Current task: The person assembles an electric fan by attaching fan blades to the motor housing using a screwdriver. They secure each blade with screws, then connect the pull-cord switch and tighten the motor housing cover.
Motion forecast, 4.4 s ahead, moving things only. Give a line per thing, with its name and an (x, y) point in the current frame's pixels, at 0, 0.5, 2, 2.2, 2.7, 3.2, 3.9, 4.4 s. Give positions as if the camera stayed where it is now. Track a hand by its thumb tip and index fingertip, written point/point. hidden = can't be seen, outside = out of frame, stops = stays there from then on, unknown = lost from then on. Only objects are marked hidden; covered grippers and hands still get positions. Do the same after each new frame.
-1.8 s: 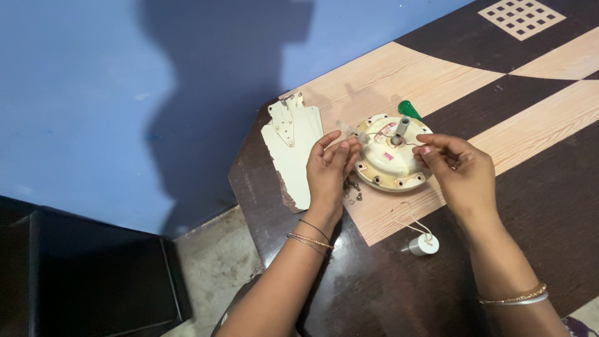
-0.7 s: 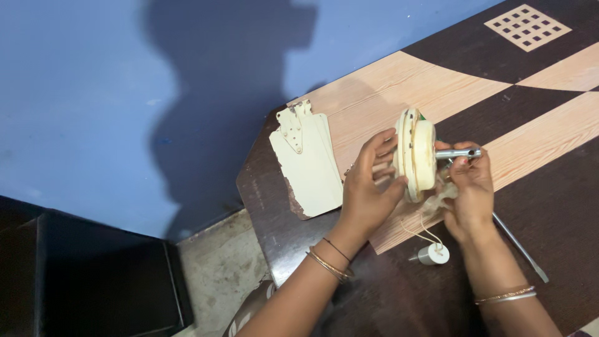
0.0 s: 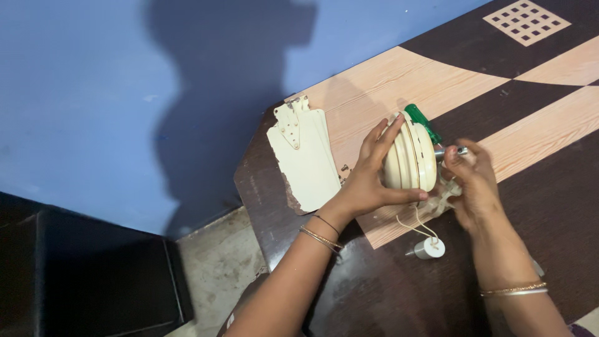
cream fan motor housing: (411, 157) (411, 159) (407, 166) (406, 166) (402, 165) (400, 166) (397, 174) (406, 174)
left hand: (424, 206)/(400, 116) (422, 210)/(412, 118) (419, 192)/(405, 105) (417, 170)/(396, 113) (400, 207)/(385, 114) (391, 199)/(390, 122) (387, 159)/(378, 143) (400, 160)/(386, 136)
right hand: (448, 149)/(463, 142) (431, 154)/(426, 130) (427, 163)/(421, 133) (428, 166)/(421, 134) (420, 163)/(414, 132) (404, 215)/(417, 129) (410, 224)/(418, 125) (410, 223)/(426, 134)

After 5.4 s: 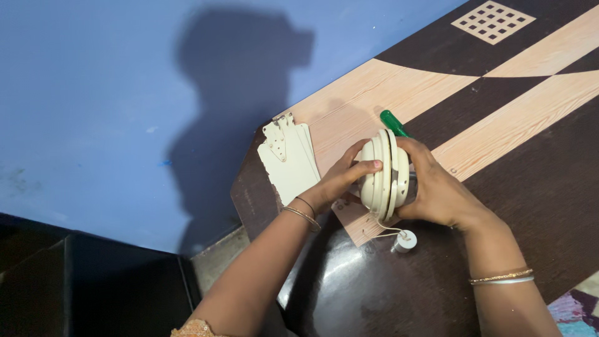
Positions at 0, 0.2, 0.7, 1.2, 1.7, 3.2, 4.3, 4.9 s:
cream fan motor housing: (385, 174) (383, 173) (399, 164) (393, 165) (392, 167) (398, 153) (390, 155) (386, 155)
green-handled screwdriver: (395, 125) (395, 125) (395, 125) (395, 125) (395, 125) (409, 102) (396, 99) (383, 112)
left hand: (378, 164)/(369, 140) (371, 157)/(365, 146) (375, 150)/(362, 129) (399, 170)/(377, 131) (395, 181)/(380, 132) (412, 156)/(372, 131) (409, 161)/(362, 131) (406, 168)/(354, 130)
right hand: (388, 221)/(396, 138) (389, 219)/(391, 139) (408, 204)/(418, 139) (394, 205)/(411, 132) (396, 211)/(412, 131) (463, 176)/(460, 151) (445, 175)/(442, 154) (436, 180)/(432, 159)

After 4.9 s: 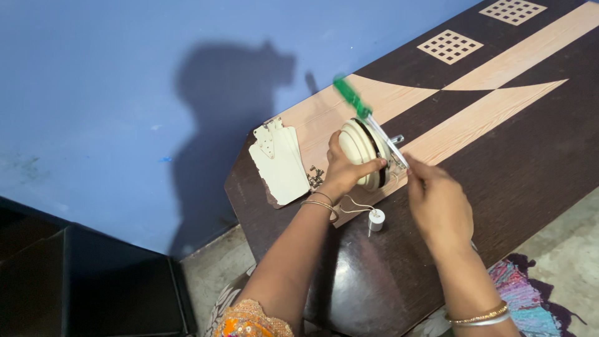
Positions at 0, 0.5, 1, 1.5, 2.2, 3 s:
green-handled screwdriver: (364, 112) (361, 95) (358, 107) (369, 100) (407, 129) (415, 130)
left hand: (384, 165)/(336, 131) (384, 166)/(336, 128) (389, 175)/(338, 130) (392, 179)/(342, 130) (392, 184)/(343, 132) (382, 177)/(353, 135)
right hand: (410, 173)/(406, 155) (408, 168)/(406, 149) (399, 173)/(397, 154) (406, 162)/(406, 146) (413, 164)/(422, 152) (390, 158)/(391, 139)

